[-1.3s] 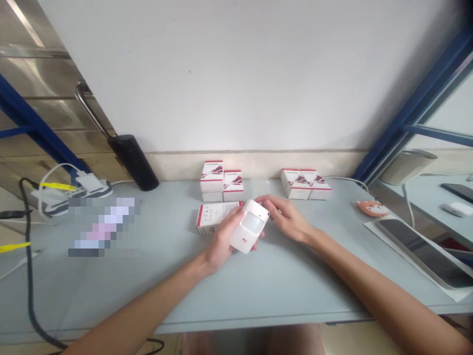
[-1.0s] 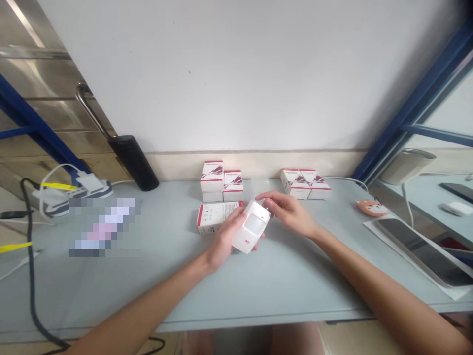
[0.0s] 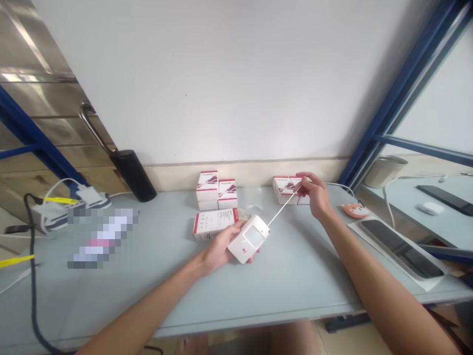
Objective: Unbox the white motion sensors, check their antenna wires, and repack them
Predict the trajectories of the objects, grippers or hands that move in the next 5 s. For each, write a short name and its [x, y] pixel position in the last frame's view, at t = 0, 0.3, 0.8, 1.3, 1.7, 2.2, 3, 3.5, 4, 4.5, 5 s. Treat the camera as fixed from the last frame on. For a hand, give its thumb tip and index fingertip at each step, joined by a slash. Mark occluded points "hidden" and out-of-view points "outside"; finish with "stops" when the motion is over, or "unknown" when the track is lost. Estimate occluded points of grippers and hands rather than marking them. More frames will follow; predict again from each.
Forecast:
white motion sensor with antenna: [249, 239] [248, 239] [244, 235] [247, 236] [242, 230] [245, 237] [233, 224] [226, 217] [233, 221] [234, 223] [239, 225]
clear plastic bag: [253, 199] [253, 199] [253, 199] [253, 199] [253, 199] [253, 199] [253, 199] [253, 199] [263, 194] [259, 199] [258, 199]
left hand: [243, 227]/[257, 227] [241, 228]/[255, 225] [236, 226]/[251, 224] [239, 224]/[256, 229] [235, 219]/[251, 223] [239, 226]/[253, 223] [228, 214]/[244, 215] [219, 210]/[234, 209] [226, 213]/[239, 211] [228, 215]/[241, 210] [232, 216]/[240, 200]
right hand: [301, 176]/[296, 176] [298, 176]/[293, 179] [292, 176]/[288, 179] [298, 172]/[293, 177] [303, 168]/[297, 179] [299, 171]/[297, 185] [256, 202]/[245, 204] [261, 201]/[263, 202] [281, 187]/[282, 192] [274, 190]/[275, 197] [273, 192]/[272, 198]

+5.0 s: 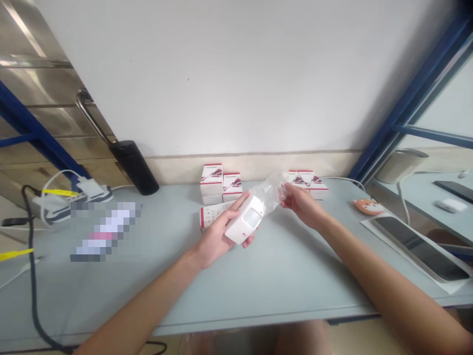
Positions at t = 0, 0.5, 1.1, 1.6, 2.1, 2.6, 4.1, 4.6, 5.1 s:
white motion sensor with antenna: [246, 220] [246, 221] [243, 217] [241, 217] [244, 214] [260, 200] [266, 202] stops
clear plastic bag: [268, 192] [268, 195] [257, 188] [260, 196] [263, 197] [269, 185] [268, 190] [272, 194] [268, 198]
left hand: [239, 210]/[246, 193] [239, 211]/[248, 196] [239, 210]/[245, 196] [238, 207]/[243, 202] [245, 208]/[244, 207] [217, 204]/[213, 193] [248, 227]/[258, 210] [266, 212]/[259, 199] [263, 222]/[261, 219]
right hand: [281, 185]/[281, 192] [283, 184]/[288, 196] [262, 202]/[259, 200] [259, 213]/[256, 211] [253, 214]/[249, 215] [257, 205]/[258, 195] [268, 206]/[265, 202] [271, 218]/[265, 211] [271, 222]/[263, 209]

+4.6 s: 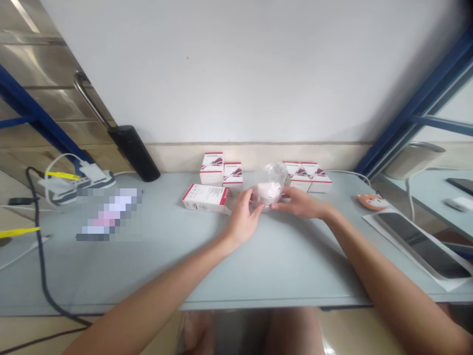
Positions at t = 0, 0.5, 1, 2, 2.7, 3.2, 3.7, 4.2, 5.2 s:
white motion sensor with antenna: [268, 194] [269, 193] [267, 194] [262, 184] [269, 194] [262, 196] [264, 189] [264, 191] [268, 195]
clear plastic bag: [272, 184] [267, 188] [268, 191] [262, 183] [269, 194] [262, 196] [264, 189] [264, 191] [268, 195]
left hand: [265, 203]/[259, 190] [262, 212]/[261, 210] [266, 206]/[263, 199] [258, 189]/[250, 178] [267, 204]/[262, 185] [250, 184]/[255, 179] [267, 196]/[263, 185] [250, 182]/[259, 199] [273, 209]/[254, 202]
right hand: [271, 209]/[265, 202] [270, 213]/[263, 200] [266, 213]/[260, 202] [282, 174]/[280, 176] [280, 179]/[278, 181] [275, 181]/[280, 193] [276, 182]/[282, 191] [278, 176]/[283, 189] [276, 185]/[274, 180]

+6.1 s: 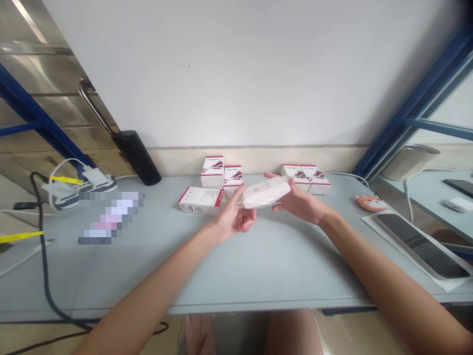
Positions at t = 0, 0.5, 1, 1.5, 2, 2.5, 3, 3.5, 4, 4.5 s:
white motion sensor with antenna: [265, 192] [271, 197] [271, 206] [257, 205] [254, 206] [251, 207] [248, 205] [245, 202] [238, 201] hidden
clear plastic bag: [265, 192] [270, 198] [271, 206] [258, 205] [255, 206] [253, 207] [249, 205] [245, 202] [238, 201] hidden
red and white sensor box: [201, 200] [201, 200] [206, 203] [219, 209] [226, 207] [223, 207] [233, 209] [234, 205] [236, 203] [242, 206]
left hand: [245, 184]/[254, 213] [249, 194]/[245, 210] [233, 213]/[239, 201] [243, 221]/[252, 196] [247, 220]/[255, 191] [246, 218]/[253, 192] [253, 229]/[265, 201] [243, 213]/[247, 188] [233, 211]/[235, 182] [242, 203]/[246, 190]
right hand: [286, 179]/[264, 180] [290, 172]/[259, 191] [270, 182]/[275, 206] [249, 209]/[261, 200] [252, 209]/[256, 189] [254, 212]/[258, 185] [265, 222]/[255, 188] [247, 213]/[252, 197] [247, 224]/[236, 207] [255, 210]/[264, 177]

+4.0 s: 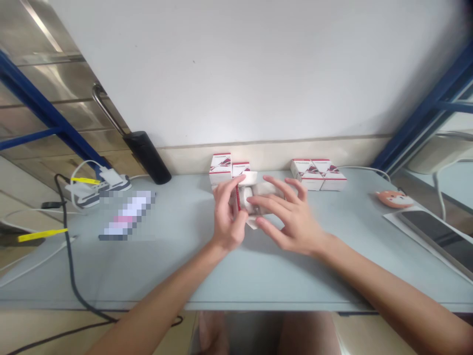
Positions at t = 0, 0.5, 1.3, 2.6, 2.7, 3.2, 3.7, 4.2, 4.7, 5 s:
red and white sensor box: [246, 200] [251, 204] [243, 203] [247, 190] [243, 189] [247, 167] [235, 170] [230, 167] [238, 165] [238, 165]
red and white sensor box: [306, 174] [306, 174] [306, 174] [306, 174] [306, 174] [306, 174] [306, 174] [306, 174] [303, 174] [294, 175]
left hand: [243, 209]/[244, 179] [252, 201]/[256, 187] [252, 196]/[251, 178] [248, 194]/[244, 179] [242, 190]/[237, 178] [214, 179]/[205, 168] [213, 178]/[215, 172] [217, 182]/[218, 177] [221, 183]/[218, 175] [222, 183]/[218, 174]
right hand: [258, 222]/[246, 204] [266, 207]/[275, 173] [247, 197]/[241, 186] [257, 191]/[257, 167] [252, 202]/[257, 167] [261, 185]/[266, 163] [244, 189]/[239, 173] [240, 179]/[233, 168] [298, 178]/[299, 171] [293, 182]/[292, 170]

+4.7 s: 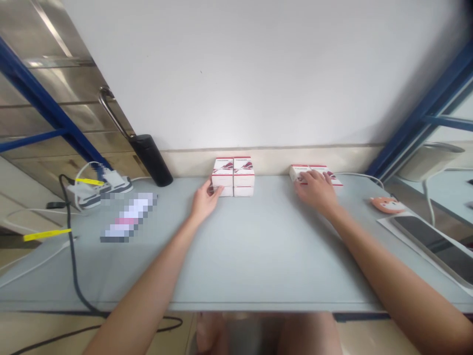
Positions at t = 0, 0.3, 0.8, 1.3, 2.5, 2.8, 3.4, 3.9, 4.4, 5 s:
red and white sensor box: [303, 178] [294, 180] [292, 175] [254, 192] [273, 216] [262, 210] [252, 201] [252, 200] [256, 202] [258, 197]
white motion sensor in plastic bag: hidden hidden hidden hidden hidden hidden [255, 198] [258, 195] [264, 198] [277, 184]
left hand: [224, 186]/[220, 179] [224, 186]/[220, 177] [221, 187]/[209, 170] [257, 197]/[243, 177] [265, 226]/[279, 219] [265, 217]/[272, 204] [259, 207]/[254, 200] [250, 205]/[259, 199] [256, 209]/[264, 201] [252, 208]/[254, 183]
right hand: [298, 183]/[298, 176] [292, 186]/[292, 175] [296, 174]/[297, 170] [270, 192]/[259, 188] [270, 184]/[280, 204] [283, 185]/[273, 184] [269, 203]/[264, 189] [273, 191]/[267, 189] [267, 198]/[264, 195] [284, 182]/[282, 183]

